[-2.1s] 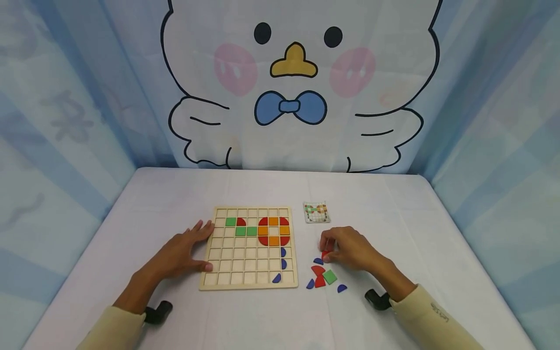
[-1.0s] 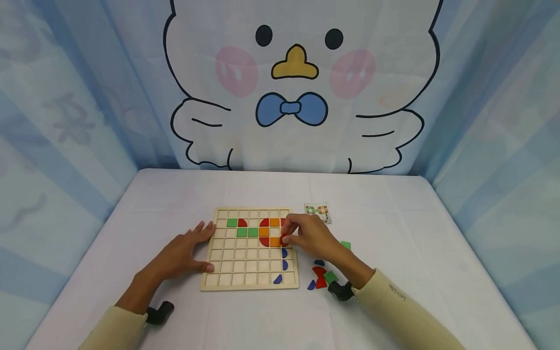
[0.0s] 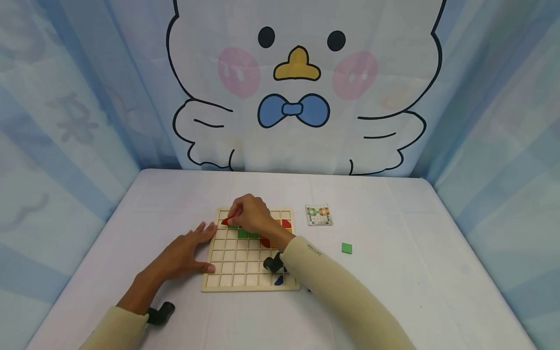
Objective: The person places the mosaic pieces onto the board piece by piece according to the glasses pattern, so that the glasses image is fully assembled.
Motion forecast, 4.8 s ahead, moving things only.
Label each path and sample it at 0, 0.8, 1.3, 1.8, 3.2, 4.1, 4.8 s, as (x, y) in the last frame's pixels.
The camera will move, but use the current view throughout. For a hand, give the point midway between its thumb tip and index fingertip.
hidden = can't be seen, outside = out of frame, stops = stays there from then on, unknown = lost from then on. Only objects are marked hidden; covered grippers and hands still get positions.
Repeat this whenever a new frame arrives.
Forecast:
green square tile: (347, 248) (347, 248) (347, 248) hidden (316, 246) (244, 235) (222, 233)
right hand: (232, 220) (227, 222) (246, 233) (299, 246) (319, 243) (248, 232) (226, 229)

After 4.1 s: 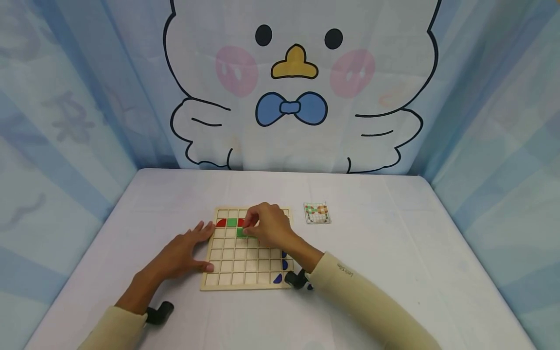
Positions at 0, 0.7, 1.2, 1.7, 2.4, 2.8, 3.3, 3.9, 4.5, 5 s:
green square tile: (242, 233) (220, 232) stops
right hand: (246, 230) (225, 228) (227, 228) (249, 241) (310, 252) (318, 273) (318, 266) stops

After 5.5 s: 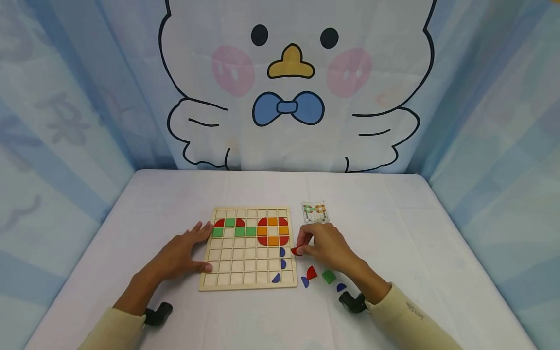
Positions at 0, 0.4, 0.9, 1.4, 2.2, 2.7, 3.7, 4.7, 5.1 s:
red quarter-circle tile: (297, 252) (263, 240) (233, 238) (218, 240) stops
green square tile: (329, 276) (329, 276) (329, 276) (329, 276) (329, 276) (329, 276) (329, 276) (311, 260) (281, 251)
right hand: (298, 249) (267, 241) (238, 236) (223, 236) (223, 237) (237, 235) (321, 258) (314, 258) (286, 249)

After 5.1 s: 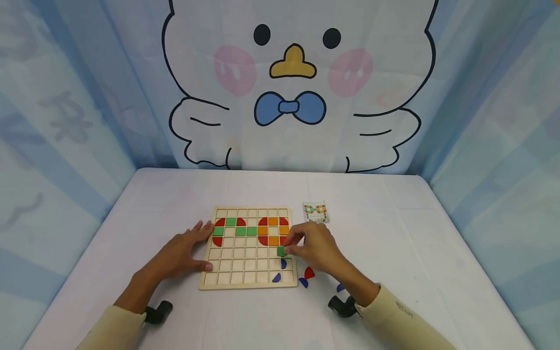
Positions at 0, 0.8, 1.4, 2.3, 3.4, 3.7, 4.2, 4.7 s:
green square tile: (282, 251) (236, 242) (228, 242) stops
red quarter-circle tile: (309, 272) (309, 272) (309, 272) (309, 272) (309, 270) (310, 269) (305, 264) (270, 248)
right hand: (287, 249) (241, 238) (232, 237) (275, 247) (310, 267) (310, 269) (307, 261) (275, 244)

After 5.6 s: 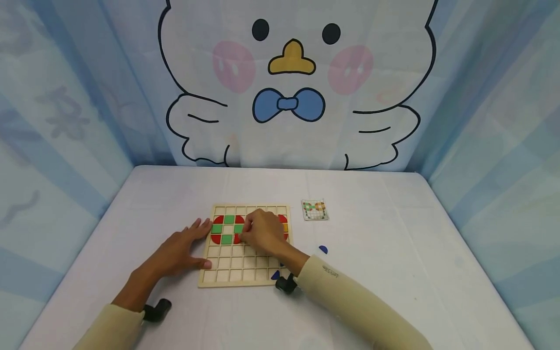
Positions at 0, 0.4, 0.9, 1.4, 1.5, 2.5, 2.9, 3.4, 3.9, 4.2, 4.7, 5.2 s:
blue semicircle tile: (302, 279) (302, 279) (302, 279) (302, 279) (302, 279) (303, 279) (304, 276) (300, 263) (290, 264) (282, 260) (264, 257) (231, 249)
right hand: (244, 235) (241, 235) (258, 238) (301, 245) (307, 250) (304, 282) (304, 278) (301, 265) (291, 265) (282, 261) (264, 256) (236, 247)

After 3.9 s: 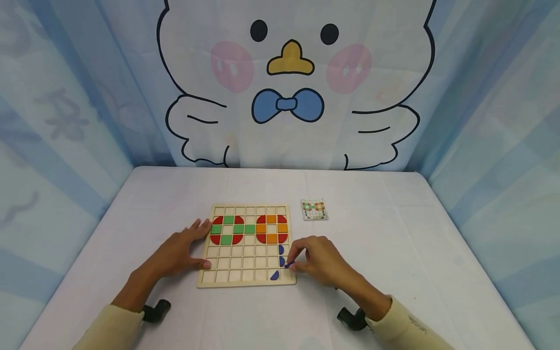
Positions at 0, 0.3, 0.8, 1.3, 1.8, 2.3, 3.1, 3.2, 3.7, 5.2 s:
blue semicircle tile: (289, 264) (281, 260) (263, 257) (230, 249) (217, 248) stops
blue semicircle tile: (323, 249) (323, 249) (323, 249) (323, 249) (323, 249) (323, 249) (323, 249) (323, 249) hidden (286, 251)
right hand: (290, 265) (281, 262) (263, 256) (235, 248) (219, 245) (216, 248) (222, 244) (230, 244) (284, 243) (286, 251)

